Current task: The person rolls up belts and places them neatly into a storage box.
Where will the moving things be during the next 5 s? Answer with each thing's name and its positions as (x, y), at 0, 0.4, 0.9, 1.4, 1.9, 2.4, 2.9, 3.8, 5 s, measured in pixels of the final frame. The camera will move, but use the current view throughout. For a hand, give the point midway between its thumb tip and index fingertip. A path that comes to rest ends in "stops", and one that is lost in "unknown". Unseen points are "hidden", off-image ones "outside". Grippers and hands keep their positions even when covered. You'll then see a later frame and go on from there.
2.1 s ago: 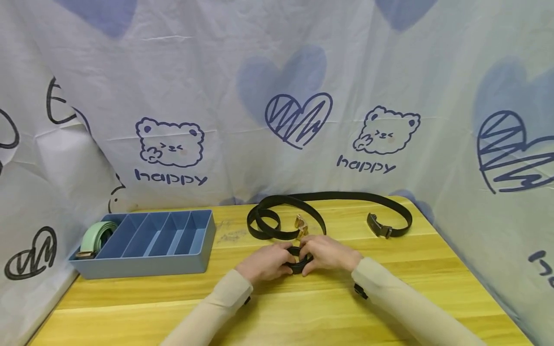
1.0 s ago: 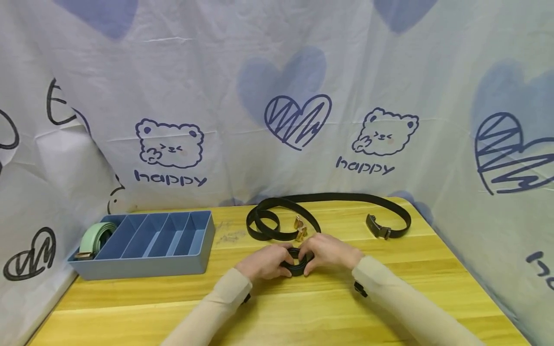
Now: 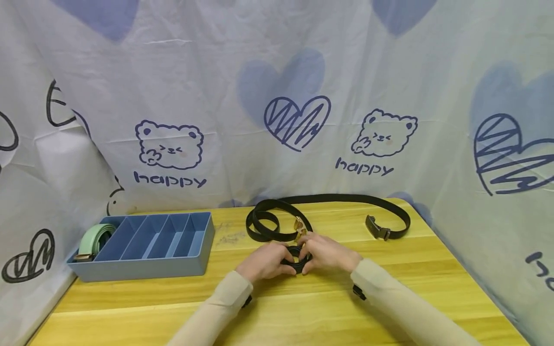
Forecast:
black belt with gold buckle: (294, 253) (295, 254) (294, 254) (295, 254) (294, 252) (293, 252) (293, 252) (289, 247) (304, 246)
left hand: (294, 265) (293, 266) (293, 267) (293, 269) (292, 268) (292, 267) (295, 265) (274, 241) (293, 248)

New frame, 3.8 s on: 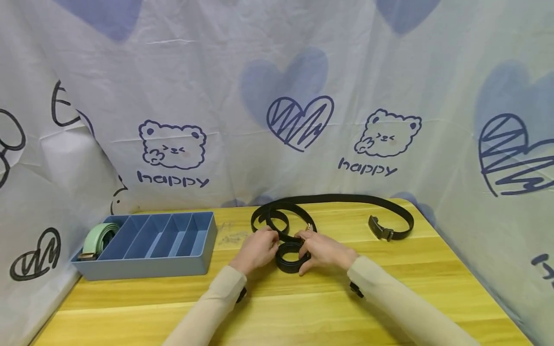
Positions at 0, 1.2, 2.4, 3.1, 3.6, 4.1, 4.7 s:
black belt with gold buckle: (291, 247) (306, 247) (308, 246) (310, 249) (306, 251) (307, 252) (302, 252)
left hand: (277, 241) (296, 248) (299, 258) (294, 261) (292, 261) (295, 271) (295, 271)
right hand: (296, 262) (309, 265) (311, 261) (325, 259) (330, 254) (321, 250) (303, 264)

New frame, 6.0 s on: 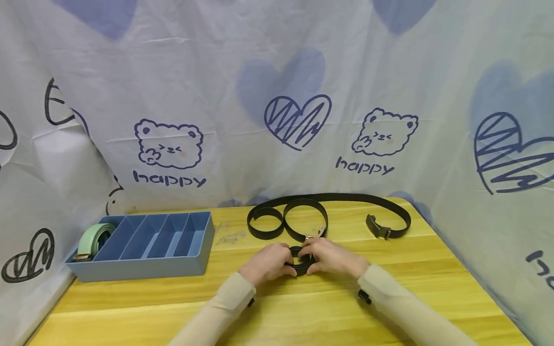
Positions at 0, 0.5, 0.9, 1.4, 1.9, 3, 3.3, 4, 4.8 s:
right hand: (299, 261) (301, 264) (302, 265) (302, 264) (302, 262) (302, 260) (300, 260) (298, 263) (301, 226)

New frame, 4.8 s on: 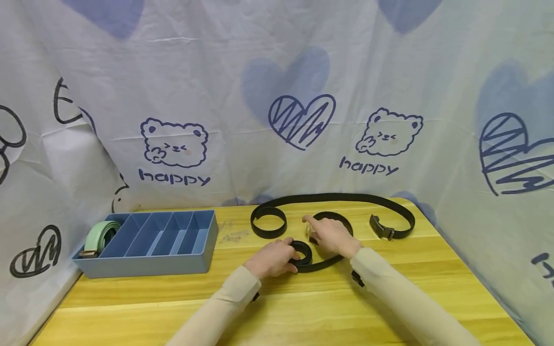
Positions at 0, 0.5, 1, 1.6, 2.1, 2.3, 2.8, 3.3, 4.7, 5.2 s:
right hand: (304, 226) (307, 220) (297, 245) (304, 257) stops

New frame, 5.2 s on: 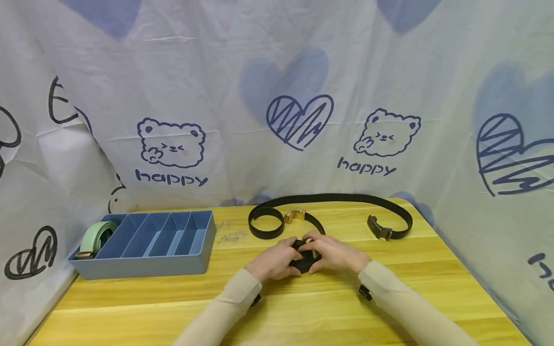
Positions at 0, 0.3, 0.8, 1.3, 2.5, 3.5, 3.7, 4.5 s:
black belt with gold buckle: (304, 252) (303, 253) (302, 254) (303, 251) (307, 252) (307, 260) (306, 258) (302, 237)
left hand: (301, 262) (299, 262) (298, 263) (302, 265) (301, 249) (304, 261) (302, 267) (297, 236)
right hand: (299, 258) (302, 258) (302, 259) (304, 264) (309, 265) (314, 271) (312, 269) (298, 238)

